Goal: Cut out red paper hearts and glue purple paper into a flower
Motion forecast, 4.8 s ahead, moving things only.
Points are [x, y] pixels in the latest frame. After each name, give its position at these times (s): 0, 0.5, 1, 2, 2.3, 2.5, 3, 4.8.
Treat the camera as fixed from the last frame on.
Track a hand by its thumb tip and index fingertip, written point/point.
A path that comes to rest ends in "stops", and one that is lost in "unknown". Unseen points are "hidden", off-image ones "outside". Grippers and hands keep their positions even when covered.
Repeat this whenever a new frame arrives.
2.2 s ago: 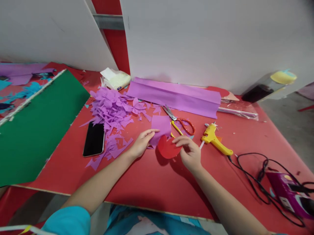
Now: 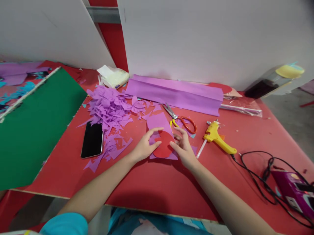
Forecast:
red heart-shaped paper cutout: [163, 146] [162, 145] [163, 145] [166, 147] [165, 149] [164, 151] [161, 150] [141, 126]
small purple paper sheet: [161, 133] [160, 133] [160, 134] [161, 136] [161, 137] [164, 141] [164, 141] [145, 121]
scissors with red and yellow handles: [178, 119] [178, 119] [178, 119] [178, 119] [178, 119] [178, 119] [178, 119] [187, 145]
left hand: [160, 143]/[163, 130] [158, 141]/[163, 132] [159, 141]/[163, 131] [160, 142]/[164, 131] [161, 144]/[165, 131] [161, 146]/[167, 131] [158, 145]/[165, 133] [138, 120]/[151, 106]
right hand: [171, 141]/[173, 130] [170, 142]/[168, 135] [170, 142]/[168, 134] [172, 140]/[175, 146] [171, 141]/[175, 144] [169, 144]/[170, 136] [169, 145]/[169, 129] [197, 149]/[180, 152]

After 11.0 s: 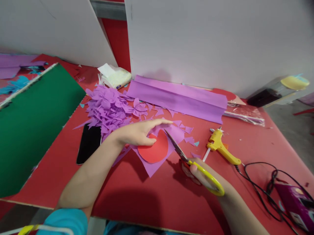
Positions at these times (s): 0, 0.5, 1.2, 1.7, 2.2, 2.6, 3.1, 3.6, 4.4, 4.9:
small purple paper sheet: [158, 145] [158, 144] [158, 146] [160, 149] [160, 149] [157, 151] [158, 149] [157, 150] [158, 152] [158, 154]
left hand: [152, 140]/[173, 125] [152, 140]/[170, 124] [152, 141]/[171, 124] [154, 144]/[173, 128] [155, 144]/[174, 127] [154, 143]/[173, 125] [154, 142]/[172, 124] [154, 142]/[172, 125] [155, 144]/[174, 124] [157, 146]/[177, 118]

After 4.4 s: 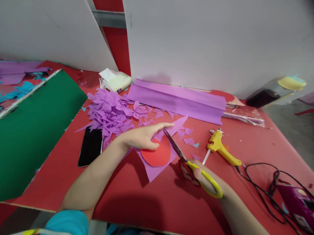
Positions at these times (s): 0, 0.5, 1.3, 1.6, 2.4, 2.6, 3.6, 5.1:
red heart-shaped paper cutout: [158, 153] [159, 154] [161, 155] [160, 152] [159, 147] [163, 151] [171, 160] [171, 153]
small purple paper sheet: [158, 153] [158, 156] [159, 157] [158, 156] [156, 150] [160, 153] [170, 167] [170, 159]
scissors with red and yellow handles: [187, 162] [187, 162] [187, 160] [190, 155] [176, 146] [178, 150] [175, 148] [175, 148]
left hand: [155, 146]/[174, 126] [157, 147]/[176, 120] [159, 149]/[174, 118] [158, 148]/[173, 117] [156, 140]/[171, 114] [160, 145]/[178, 118] [170, 155]/[184, 139] [154, 141]/[153, 142]
right hand: [197, 171]/[194, 177] [192, 169]/[192, 176] [192, 167]/[192, 175] [187, 159]/[193, 169] [177, 155]/[179, 147] [179, 154]/[180, 146] [177, 158]/[176, 156] [180, 154]/[181, 148]

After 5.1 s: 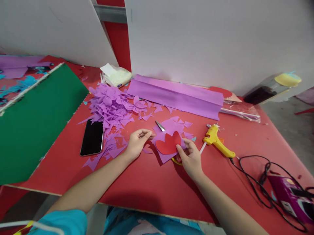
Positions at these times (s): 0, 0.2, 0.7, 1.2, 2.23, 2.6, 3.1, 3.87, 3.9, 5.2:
red heart-shaped paper cutout: [168, 144] [167, 146] [167, 147] [167, 146] [164, 149] [164, 148] [161, 143] [162, 129] [162, 126] [158, 112]
small purple paper sheet: [167, 149] [166, 151] [166, 152] [166, 152] [162, 154] [162, 153] [161, 147] [162, 131] [162, 129] [160, 118]
scissors with red and yellow handles: [171, 139] [171, 139] [171, 139] [171, 139] [171, 139] [171, 139] [172, 138] [172, 142] [172, 141] [179, 149]
left hand: [152, 133]/[151, 134] [149, 130]/[150, 134] [154, 135]/[154, 135] [159, 141]/[159, 139] [162, 147]/[164, 144] [163, 148]/[164, 144] [160, 143]/[160, 139] [160, 129]/[159, 124] [160, 127]/[158, 122] [153, 112]/[151, 111]
right hand: [177, 145]/[178, 140] [175, 146]/[176, 141] [175, 147]/[176, 141] [175, 147]/[175, 141] [170, 152]/[169, 149] [171, 151]/[170, 150] [178, 149]/[174, 142] [182, 148]/[179, 142] [181, 148]/[180, 142] [187, 172]/[166, 149]

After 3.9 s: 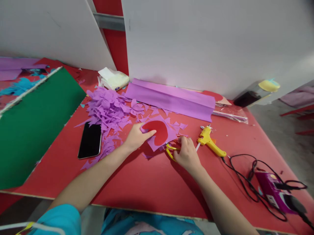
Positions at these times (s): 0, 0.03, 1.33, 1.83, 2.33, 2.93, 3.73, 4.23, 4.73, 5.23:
red heart-shaped paper cutout: [158, 131] [159, 128] [155, 115] [158, 122] stops
small purple paper sheet: [158, 133] [159, 131] [157, 120] [157, 126] stops
scissors with red and yellow handles: [169, 143] [169, 143] [174, 149] [175, 152] stops
left hand: [157, 131]/[156, 127] [157, 129]/[155, 125] [150, 115]/[148, 114] [154, 122]/[155, 116] [153, 121]/[152, 115] [152, 121]/[153, 116] stops
right hand: [178, 149]/[175, 143] [177, 148]/[176, 143] [182, 170]/[163, 150] [182, 173]/[162, 151] [183, 171]/[163, 156] [182, 168]/[164, 159] [180, 164]/[164, 162] [180, 164]/[165, 163] [180, 163]/[166, 164] [179, 163]/[167, 165]

